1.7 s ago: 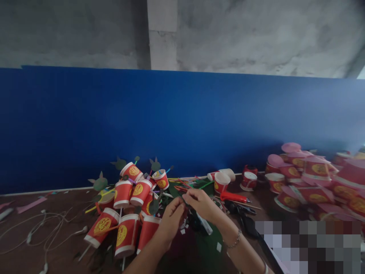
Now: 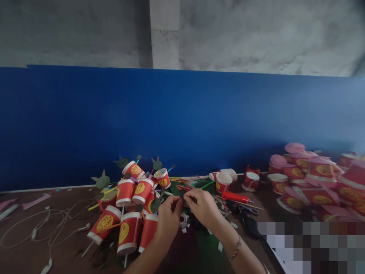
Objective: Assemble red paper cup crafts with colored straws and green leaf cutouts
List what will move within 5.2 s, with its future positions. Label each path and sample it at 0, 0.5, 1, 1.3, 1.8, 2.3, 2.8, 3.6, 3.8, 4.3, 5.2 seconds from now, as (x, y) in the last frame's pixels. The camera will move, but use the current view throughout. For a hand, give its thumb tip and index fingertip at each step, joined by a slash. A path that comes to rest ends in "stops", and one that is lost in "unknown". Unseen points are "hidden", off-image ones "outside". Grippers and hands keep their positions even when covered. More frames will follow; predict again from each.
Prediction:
red paper cup craft with straws and green cutout head: (149, 230) (149, 230) (149, 230) (149, 230) (149, 230) (149, 230) (149, 230) (155, 233) (155, 232) (164, 222) (165, 211)
small dark green paper circle: (183, 199) (184, 200) (184, 199) (185, 199) (184, 200) (182, 199) (184, 199) (188, 194) (187, 195) (190, 191) (185, 191)
left hand: (183, 198)/(185, 203) (183, 200)/(185, 205) (184, 200)/(185, 205) (184, 200)/(186, 204) (183, 198)/(182, 200) (183, 199)/(183, 202) (182, 197)/(180, 202) (152, 227)/(147, 217) (157, 230)/(146, 215) (166, 215)/(158, 210) (168, 208)/(158, 200)
right hand: (187, 196)/(183, 202) (188, 198)/(183, 203) (189, 197)/(186, 203) (188, 197)/(187, 202) (194, 193)/(194, 196) (186, 198)/(185, 192) (189, 201)/(184, 191) (189, 195)/(184, 194) (188, 196)/(186, 198) (191, 189)/(188, 182) (185, 192)/(184, 187)

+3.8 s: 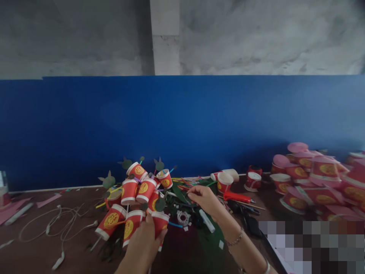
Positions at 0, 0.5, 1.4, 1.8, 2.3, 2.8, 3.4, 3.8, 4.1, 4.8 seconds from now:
red paper cup craft with straws and green cutout head: (158, 229) (166, 219) (168, 209) (168, 209) (169, 210) (170, 211) (172, 212) (175, 212) (176, 213) (178, 218)
left hand: (160, 227)/(150, 214) (168, 213)/(161, 208) (170, 206)/(161, 200) (169, 207)/(162, 201) (170, 207)/(163, 201) (172, 208)/(165, 200) (177, 210)/(169, 201) (183, 213)/(174, 201) (183, 212)/(175, 200) (168, 199)/(172, 194)
right hand: (188, 195)/(187, 197) (192, 188)/(189, 182) (186, 191)/(185, 186) (186, 191)/(184, 187) (185, 190)/(184, 186) (186, 190)/(185, 187) (186, 191)/(185, 192) (186, 193)/(185, 194) (184, 195)/(181, 189) (185, 197)/(183, 197)

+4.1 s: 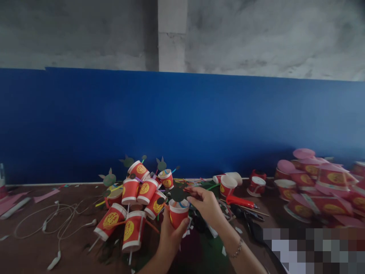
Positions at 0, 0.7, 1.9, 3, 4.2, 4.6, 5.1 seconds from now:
red paper cup craft with straws and green cutout head: (179, 216) (182, 222) (183, 220) (179, 230) (177, 229) (182, 224) (184, 225)
left hand: (187, 216)/(177, 202) (171, 201)/(175, 195) (176, 204)/(170, 191) (177, 202)/(175, 202) (173, 196)/(172, 193) (153, 244)/(158, 240) (152, 245)/(158, 234)
right hand: (188, 197)/(184, 192) (189, 200)/(187, 199) (190, 195)/(188, 199) (185, 202)/(181, 194) (181, 203)/(188, 213) (187, 199)/(196, 207) (187, 200)/(193, 209)

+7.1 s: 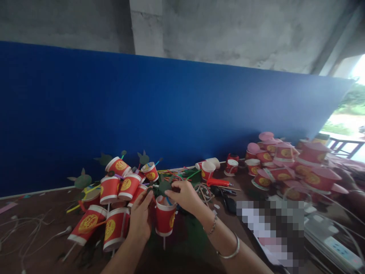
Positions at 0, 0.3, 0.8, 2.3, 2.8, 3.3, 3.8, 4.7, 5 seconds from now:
red paper cup craft with straws and green cutout head: (165, 217) (166, 216) (166, 215) (166, 209) (166, 211) (167, 214) (172, 220) (161, 209) (164, 217)
left hand: (155, 193)/(151, 189) (156, 191)/(153, 189) (156, 190)/(156, 190) (151, 189)/(148, 192) (152, 190)/(148, 192) (154, 190)/(155, 194) (162, 192)/(164, 197) (146, 187)/(146, 188) (154, 189)/(155, 194)
right hand: (168, 192)/(176, 198) (168, 192)/(174, 198) (168, 191)/(176, 197) (170, 186)/(178, 193) (170, 188)/(178, 194) (169, 191)/(177, 196) (171, 194)/(177, 198) (175, 180)/(176, 185) (169, 188)/(169, 193)

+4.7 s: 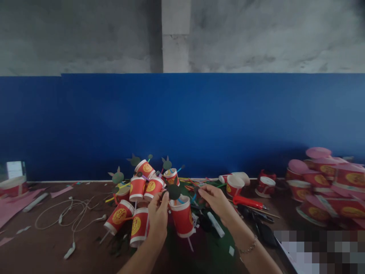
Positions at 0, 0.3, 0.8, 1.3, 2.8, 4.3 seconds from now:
red paper cup craft with straws and green cutout head: (182, 217) (186, 226) (187, 230) (187, 230) (182, 216) (175, 232)
left hand: (169, 192)/(169, 192) (177, 195)/(177, 200) (180, 198)/(179, 203) (180, 198)/(181, 203) (170, 191)/(169, 191) (177, 194)/(177, 194)
right hand: (198, 190)/(198, 195) (192, 197)/(191, 202) (192, 200)/(189, 202) (191, 199)/(190, 205) (197, 198)/(196, 180) (186, 232)/(186, 217)

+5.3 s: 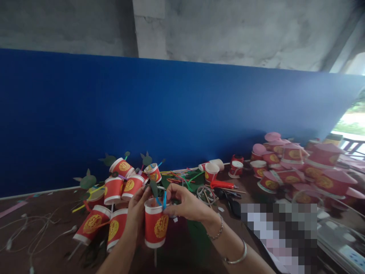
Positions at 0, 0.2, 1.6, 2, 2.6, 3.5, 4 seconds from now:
red paper cup craft with straws and green cutout head: (156, 223) (157, 224) (168, 222) (170, 232) (160, 208) (167, 203) (167, 203)
small dark green paper circle: hidden hidden (173, 179) (176, 187) (182, 186) hidden hidden
left hand: (155, 189)/(153, 186) (156, 189)/(154, 187) (151, 197)/(162, 199) (147, 210)/(155, 212) unknown
right hand: (162, 215)/(170, 201) (163, 213)/(170, 202) (176, 199)/(169, 189) (177, 208)/(170, 198) (173, 200)/(177, 193) (173, 187)/(172, 186) (172, 185)/(171, 186)

